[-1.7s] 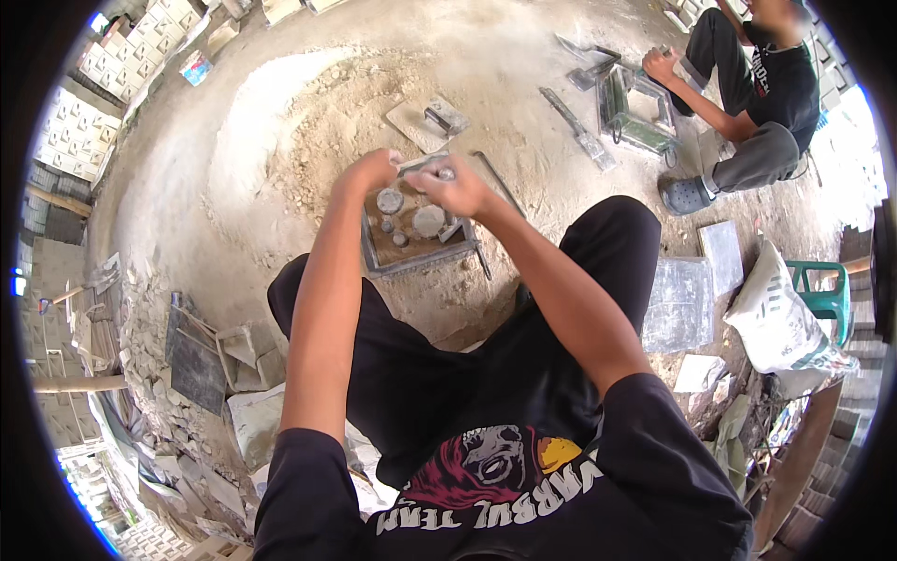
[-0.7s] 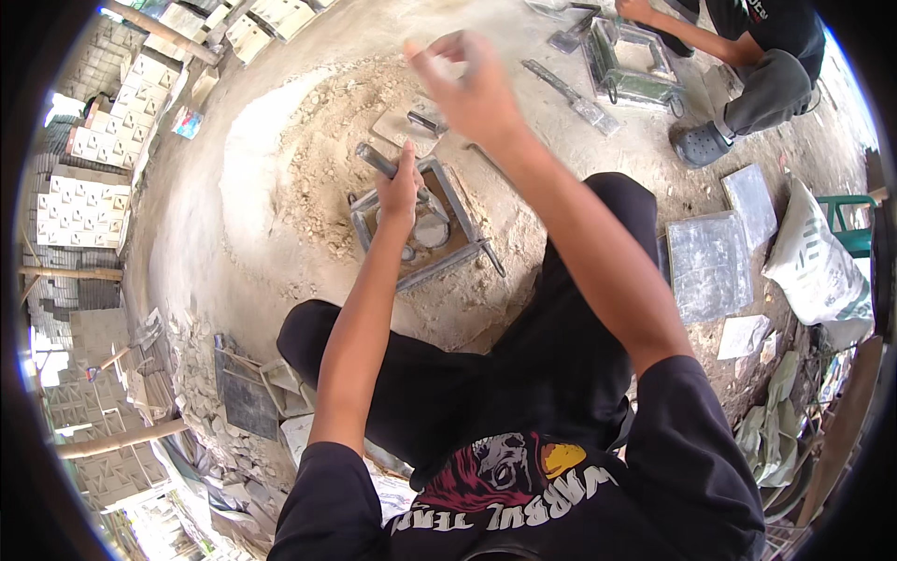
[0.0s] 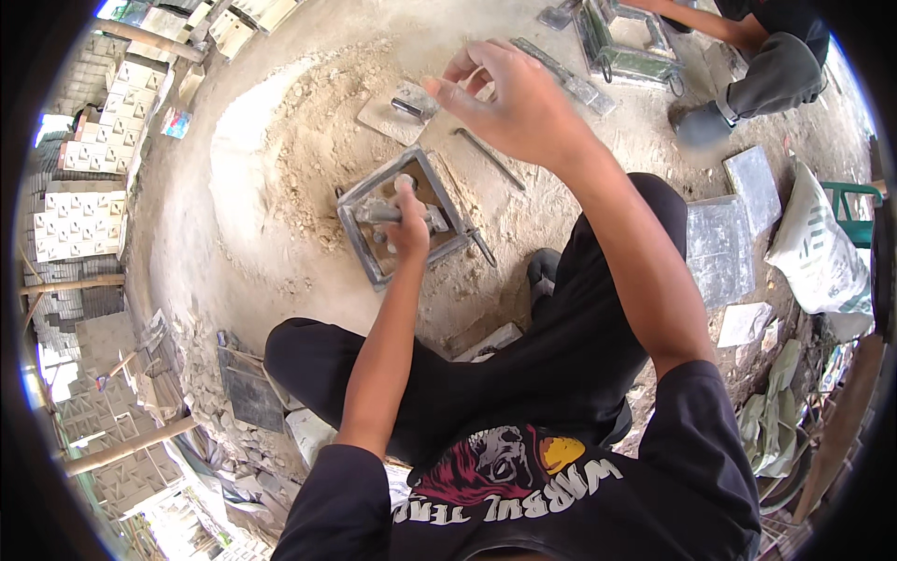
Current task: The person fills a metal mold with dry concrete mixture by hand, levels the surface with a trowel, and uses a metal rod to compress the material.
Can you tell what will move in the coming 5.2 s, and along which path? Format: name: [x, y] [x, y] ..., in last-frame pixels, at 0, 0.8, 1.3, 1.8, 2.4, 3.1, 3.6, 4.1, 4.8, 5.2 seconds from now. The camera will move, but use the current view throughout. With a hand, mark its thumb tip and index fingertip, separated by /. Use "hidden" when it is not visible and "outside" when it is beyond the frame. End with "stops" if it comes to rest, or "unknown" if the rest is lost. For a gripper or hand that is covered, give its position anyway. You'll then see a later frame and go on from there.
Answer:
metal tamping rod with block head: [398, 216] [376, 186] [361, 184] [366, 173] [381, 197] [378, 197] [431, 187] [404, 190] [413, 188] [379, 190]
left hand: [399, 186]/[408, 209] [373, 160]/[390, 177] [357, 157]/[373, 171] [366, 147]/[384, 162] [384, 166]/[398, 183] [383, 173]/[402, 187] [447, 173]/[446, 172] [402, 229]/[385, 202] [310, 212]/[303, 205] [312, 211]/[307, 205]
right hand: [435, 94]/[461, 86] [420, 158]/[441, 139] [416, 176]/[438, 154] [423, 172]/[448, 151] [409, 171]/[434, 151] [431, 155]/[457, 141] [390, 126]/[414, 102] [361, 131]/[396, 163] [380, 115]/[395, 147] [335, 149]/[351, 172]

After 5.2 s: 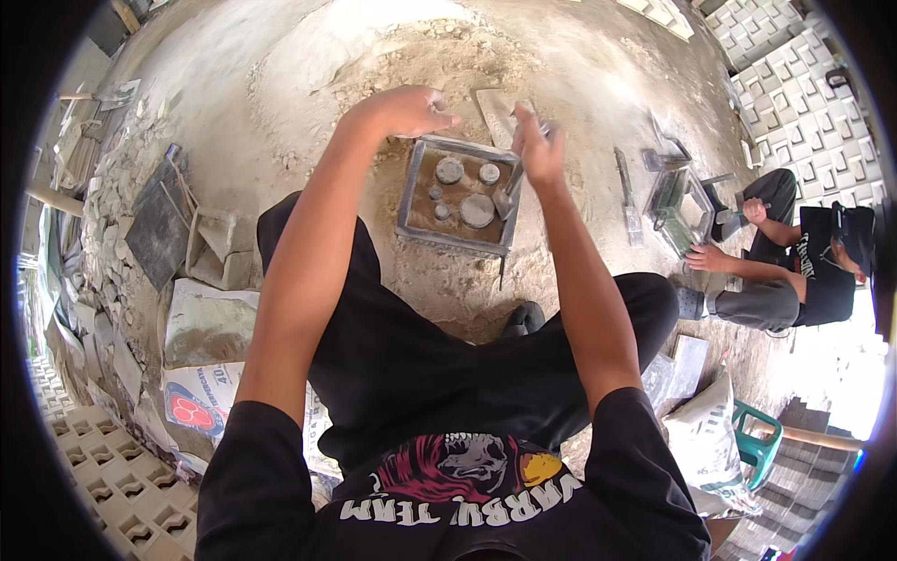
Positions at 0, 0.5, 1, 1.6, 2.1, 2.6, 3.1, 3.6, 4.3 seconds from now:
metal tamping rod with block head: [521, 165] [504, 139] [487, 122] [457, 114] [479, 123] [494, 123] [490, 123] [506, 155] [491, 148]
left hand: [463, 125]/[440, 113] [482, 122]/[458, 107] [465, 118]/[439, 107] [422, 101]/[415, 91] [402, 105]/[398, 98] [436, 119]/[425, 111] [434, 126]/[420, 117] [450, 125]/[433, 115] [448, 130]/[432, 118]
right hand: [523, 107]/[518, 133] [519, 86]/[511, 109] [474, 78]/[482, 98] [437, 88]/[445, 94] [468, 104]/[480, 117] [473, 99]/[481, 112] [479, 81]/[486, 113] [495, 122]/[494, 140] [482, 104]/[479, 137]

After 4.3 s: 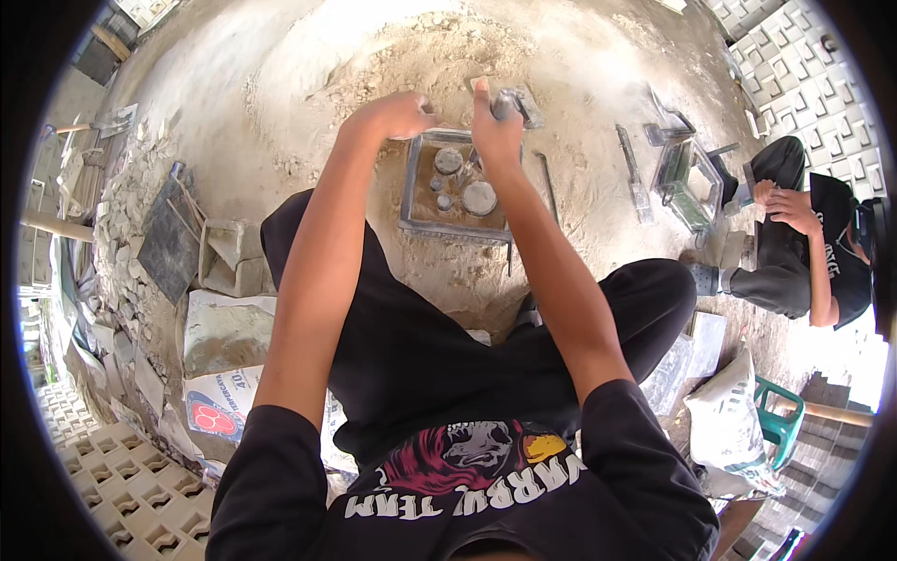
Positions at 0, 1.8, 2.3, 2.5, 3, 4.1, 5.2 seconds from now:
metal tamping rod with block head: [486, 135] [489, 183] [461, 183] [444, 176] [484, 186] [446, 133] [499, 151]
left hand: [441, 120]/[426, 110] [406, 105]/[412, 95] [407, 101]/[410, 92] [399, 109]/[405, 101] [416, 102]/[420, 97] [408, 162]/[414, 183] [420, 144]/[422, 158]
right hand: [473, 91]/[474, 124] [466, 165]/[464, 168] [432, 187]/[438, 195] [416, 187]/[422, 184] [466, 167]/[468, 179] [415, 121]/[424, 134] [486, 123]/[488, 136]

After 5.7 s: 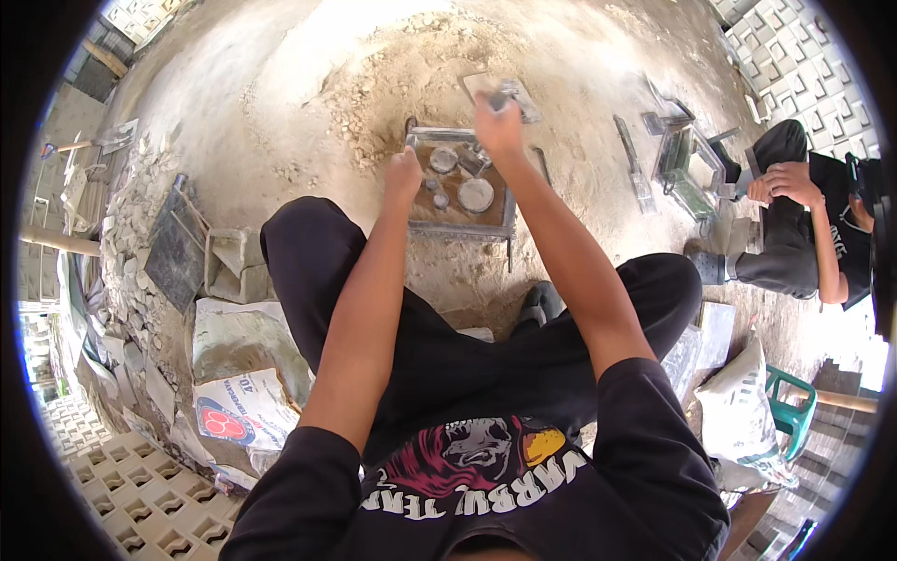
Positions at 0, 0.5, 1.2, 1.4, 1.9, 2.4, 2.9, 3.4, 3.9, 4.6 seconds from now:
metal tamping rod with block head: [489, 129] [480, 127] [465, 118] [460, 115] [457, 143] [449, 158] [454, 189] [456, 189] [440, 185] [444, 189]
left hand: [407, 148]/[407, 158] [417, 148]/[416, 164] [386, 110]/[383, 108] [383, 134]/[378, 133] [313, 225]/[319, 224] [257, 449]/[254, 446] [212, 515]/[214, 513] [150, 429]/[166, 442] [90, 310]/[98, 324] [210, 60]/[214, 74]
right hand: [468, 89]/[473, 117] [467, 80]/[470, 108] [463, 65]/[469, 105] [466, 76]/[471, 114] [461, 120]/[459, 155] [457, 134]/[446, 170] [447, 186]/[460, 194] [448, 189]/[455, 192] [435, 198]/[444, 197] [439, 192]/[450, 206]

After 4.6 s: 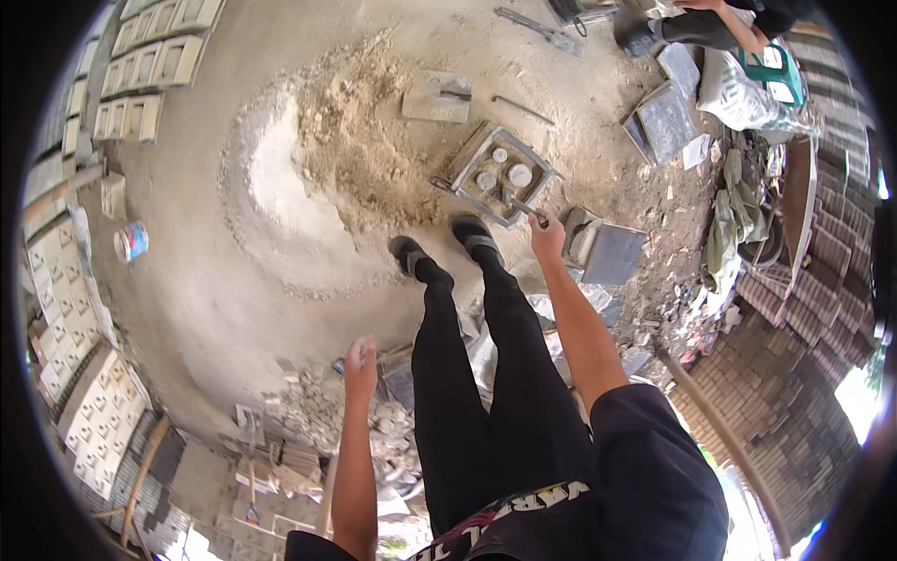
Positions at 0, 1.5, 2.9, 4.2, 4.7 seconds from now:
metal tamping rod with block head: [527, 210] [525, 187] [497, 171] [491, 201] [494, 216]
left hand: [372, 345]/[371, 340] [475, 166]/[472, 143] [463, 150]/[461, 141] [466, 159]/[457, 149] [465, 165]/[449, 149]
right hand: [530, 217]/[537, 213] [526, 168]/[524, 190] [488, 151]/[489, 166] [474, 208]/[481, 209] [486, 213]/[496, 220]

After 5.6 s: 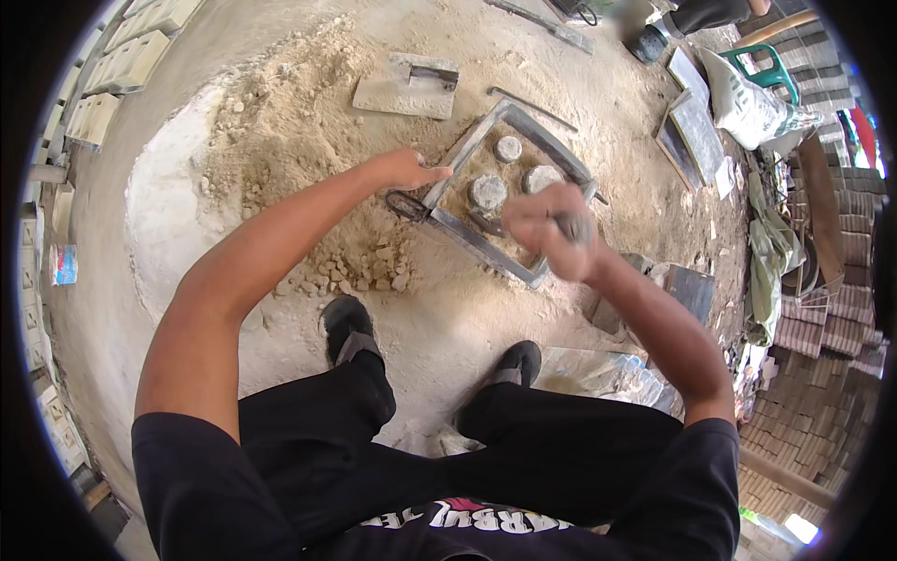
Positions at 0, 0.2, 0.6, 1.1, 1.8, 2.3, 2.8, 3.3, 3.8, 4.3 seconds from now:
metal tamping rod with block head: [540, 224] [521, 219] [507, 173] [515, 139] [524, 177] [531, 205] [546, 202] [570, 197] [592, 159] [576, 182]
left hand: [452, 176]/[413, 165] [453, 178]/[416, 162] [448, 180]/[418, 165] [450, 176]/[421, 171] [455, 175]/[426, 162] [448, 174]/[421, 165] [446, 174]/[421, 168] [446, 175]/[420, 168] [450, 174]/[429, 149] [446, 171]/[428, 147]
right hand: [521, 222]/[543, 233] [480, 224]/[509, 232] [486, 130]/[507, 183] [528, 73]/[513, 125] [499, 123]/[518, 181] [497, 205]/[527, 224] [539, 216]/[570, 215] [552, 216]/[581, 218] [589, 105]/[602, 144] [585, 130]/[587, 162]

